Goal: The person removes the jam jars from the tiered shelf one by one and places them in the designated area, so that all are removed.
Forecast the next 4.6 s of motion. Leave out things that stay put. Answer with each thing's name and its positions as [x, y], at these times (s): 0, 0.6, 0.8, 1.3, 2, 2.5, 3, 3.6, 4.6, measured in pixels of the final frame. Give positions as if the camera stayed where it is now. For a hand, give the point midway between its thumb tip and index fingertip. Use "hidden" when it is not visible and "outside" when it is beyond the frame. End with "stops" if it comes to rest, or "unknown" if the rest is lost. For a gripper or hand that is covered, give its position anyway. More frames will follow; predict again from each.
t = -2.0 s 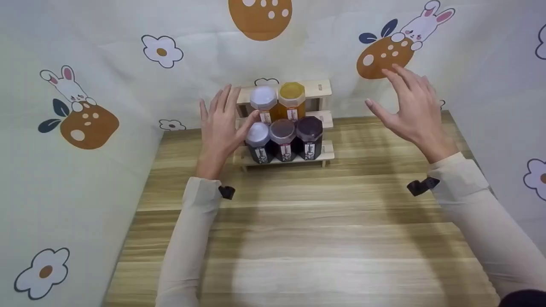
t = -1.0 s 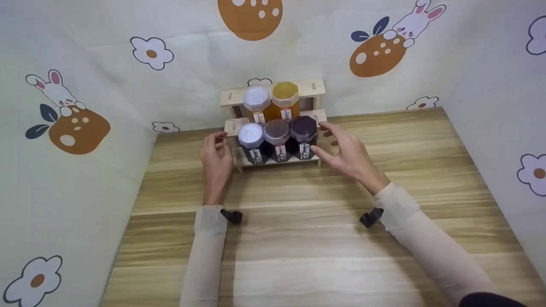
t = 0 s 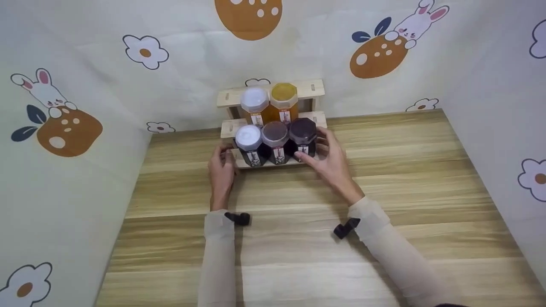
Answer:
dark jam jar with black lid: [302, 138] [304, 138] [310, 138] [332, 135] [344, 133] [343, 127] [340, 116] stops
right hand: [301, 143] [301, 144] [307, 144] [328, 139] [340, 137] [340, 134] [337, 122] [340, 120] [301, 141]

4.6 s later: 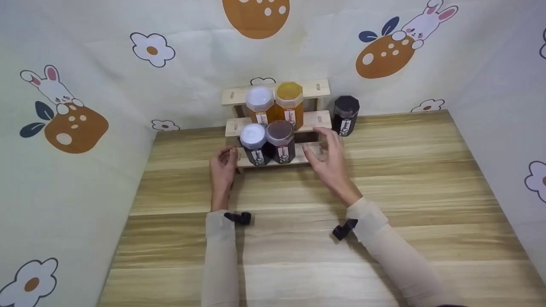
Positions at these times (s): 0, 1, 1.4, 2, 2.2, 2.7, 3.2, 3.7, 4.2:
dark jam jar with brown lid: [282, 142] [282, 141] [282, 140] [294, 142] [306, 140] [334, 132] [353, 128] [366, 131] [372, 122]
right hand: [306, 140] [280, 147] [280, 146] [293, 147] [304, 145] [332, 137] [349, 134] [363, 137] [366, 129]

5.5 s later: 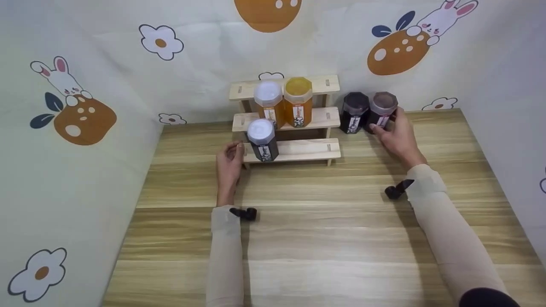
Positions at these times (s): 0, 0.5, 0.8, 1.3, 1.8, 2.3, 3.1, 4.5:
dark jam jar with white lid: [264, 140] [264, 140] [264, 140] [264, 140] [264, 140] [263, 139] [265, 140] [339, 134]
right hand: [377, 119] [379, 115] [384, 105] [333, 126] [287, 145] [268, 147] [262, 145] [336, 141]

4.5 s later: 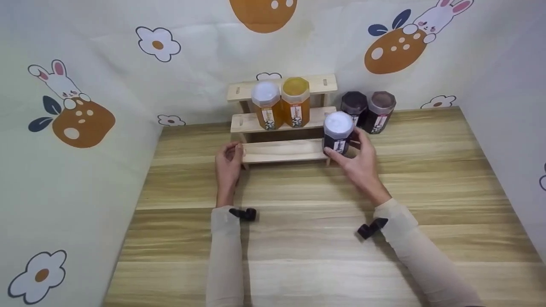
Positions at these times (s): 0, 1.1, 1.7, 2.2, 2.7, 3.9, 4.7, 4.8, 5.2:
dark jam jar with white lid: [338, 133] [407, 131] [409, 118] [406, 111] stops
right hand: [334, 141] [400, 136] [403, 125] [402, 119] [402, 118] [410, 106] [347, 106] [338, 109] [309, 113]

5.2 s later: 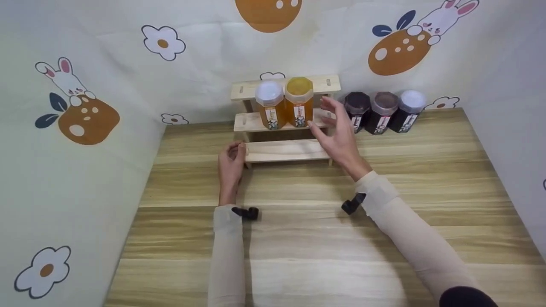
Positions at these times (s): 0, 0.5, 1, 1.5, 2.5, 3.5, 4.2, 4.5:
orange jam jar with yellow lid: [299, 101] [299, 102] [300, 101] [315, 103] [369, 120] [355, 134] stops
right hand: [312, 113] [300, 106] [298, 109] [310, 111] [364, 128] [354, 141] stops

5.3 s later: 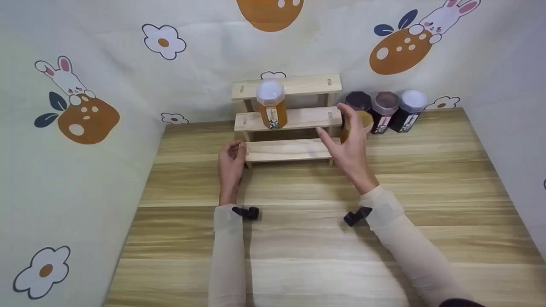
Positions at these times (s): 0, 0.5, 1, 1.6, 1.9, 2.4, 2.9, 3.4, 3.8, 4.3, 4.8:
orange jam jar with white lid: [272, 104] [272, 104] [272, 104] [278, 106] [288, 111] [324, 118] [356, 115] [398, 116] [398, 123] [387, 132] [387, 132]
right hand: [324, 119] [282, 118] [272, 113] [275, 113] [284, 116] [320, 123] [353, 123] [390, 123] [393, 130] [386, 138] [385, 139]

